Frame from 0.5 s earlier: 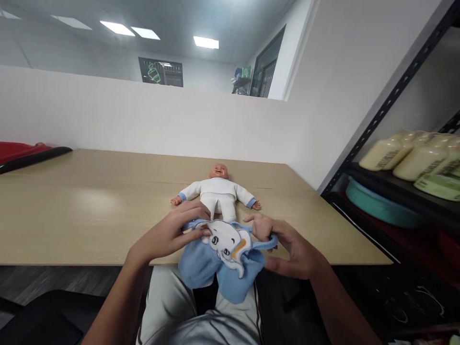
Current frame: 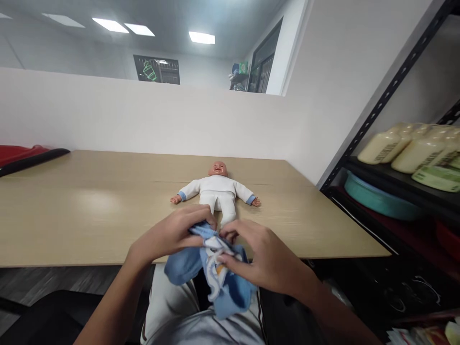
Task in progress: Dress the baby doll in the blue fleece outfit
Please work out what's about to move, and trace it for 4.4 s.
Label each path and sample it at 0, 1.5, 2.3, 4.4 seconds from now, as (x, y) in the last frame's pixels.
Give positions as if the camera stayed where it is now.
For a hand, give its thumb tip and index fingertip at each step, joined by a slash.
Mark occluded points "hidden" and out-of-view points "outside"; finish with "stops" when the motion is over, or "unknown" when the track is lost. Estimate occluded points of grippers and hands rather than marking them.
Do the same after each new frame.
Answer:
blue fleece overalls: (212, 268) (195, 280) (223, 287) (212, 271)
left hand: (217, 251)/(217, 237) (207, 243)/(204, 249) (203, 238)/(204, 238) unknown
right hand: (223, 266)/(221, 243) (227, 259)/(219, 255) (219, 282)/(209, 261) (214, 265)/(211, 240)

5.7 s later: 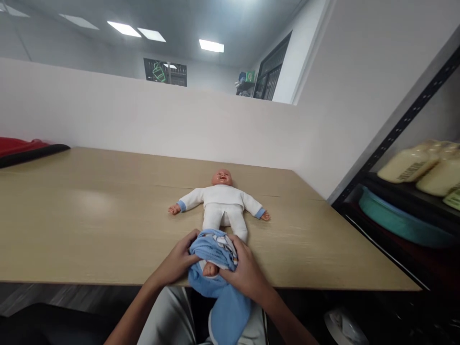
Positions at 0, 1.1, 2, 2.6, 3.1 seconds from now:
blue fleece overalls: (219, 275) (225, 253) (217, 251) (232, 260) (229, 263)
left hand: (210, 253)/(207, 247) (208, 246)/(215, 230) (198, 240)/(202, 223) (241, 244)/(240, 235) (232, 258)/(238, 238)
right hand: (221, 269)/(221, 243) (221, 245)/(217, 231) unknown

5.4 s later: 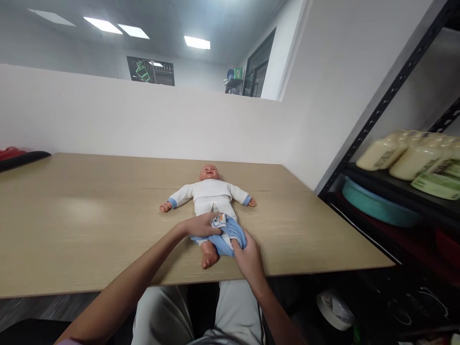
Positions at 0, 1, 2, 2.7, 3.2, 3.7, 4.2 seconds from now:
blue fleece overalls: (226, 237) (233, 244) (234, 248) (230, 245) (231, 242) stops
left hand: (223, 235)/(228, 229) (230, 257)/(233, 245) (229, 255)/(229, 249) (226, 257)/(241, 228) (223, 244)/(236, 221) (220, 254)/(231, 243) (227, 252)/(231, 240)
right hand: (233, 239)/(233, 230) (238, 247)/(237, 239) (239, 249)/(243, 250) (233, 249)/(239, 245) (237, 247)/(241, 240) (238, 239)/(235, 232) (245, 220)/(237, 229)

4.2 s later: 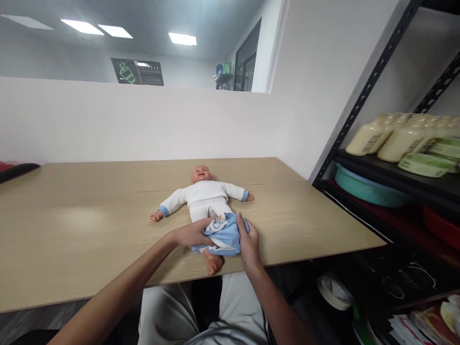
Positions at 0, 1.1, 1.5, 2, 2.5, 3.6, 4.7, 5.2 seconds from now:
blue fleece overalls: (224, 235) (221, 227) (219, 224) (225, 229) (219, 219) (214, 208) (210, 198) (210, 207)
baby doll in white clothes: (207, 200) (207, 201) (207, 201) (208, 200) (207, 198) (207, 190) (205, 186) (206, 191)
left hand: (222, 246)/(226, 234) (213, 242)/(221, 224) (215, 241)/(219, 221) (223, 242)/(223, 213) (200, 215)/(203, 217) (193, 193)/(192, 198) (187, 191)/(198, 192) unknown
right hand: (239, 213)/(233, 223) (226, 231)/(231, 206) (226, 223)/(233, 210) (235, 220)/(231, 213) (227, 196)/(228, 196) (223, 186)/(222, 187) (230, 188)/(221, 193) unknown

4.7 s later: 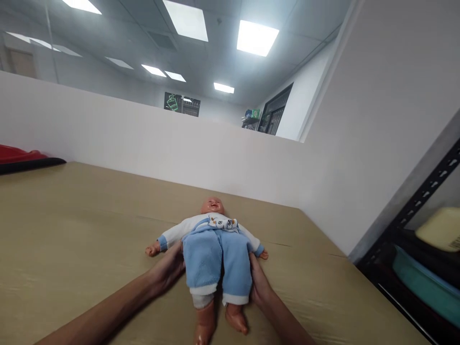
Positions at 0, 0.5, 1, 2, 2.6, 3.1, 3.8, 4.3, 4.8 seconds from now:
blue fleece overalls: (218, 255) (215, 269) (211, 286) (207, 280) (208, 273) (209, 275) (201, 268) (201, 270) (203, 277)
baby doll in white clothes: (216, 234) (214, 242) (213, 252) (212, 249) (211, 246) (210, 247) (207, 242) (203, 246) (204, 247)

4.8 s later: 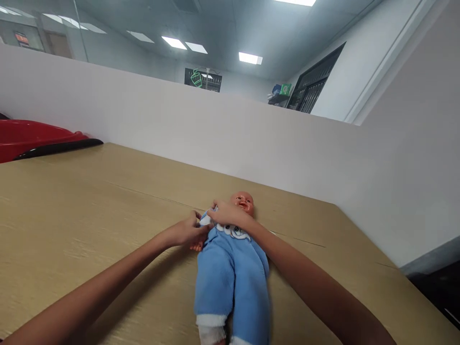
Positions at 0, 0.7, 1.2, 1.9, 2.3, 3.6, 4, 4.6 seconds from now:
blue fleece overalls: (234, 270) (233, 272) (233, 274) (236, 283) (229, 275) (229, 276) (224, 274) (221, 277)
left hand: (216, 227)/(207, 224) (181, 232)/(186, 223) (185, 230)/(187, 222) (247, 237)/(249, 230) (266, 245)/(267, 245) (269, 236)/(255, 236) (264, 232)/(256, 232) (249, 219)/(246, 218)
right hand: (206, 213)/(210, 214) (230, 211)/(228, 209) (247, 233)/(247, 233) (296, 275)/(295, 252) (300, 258)/(299, 245) unknown

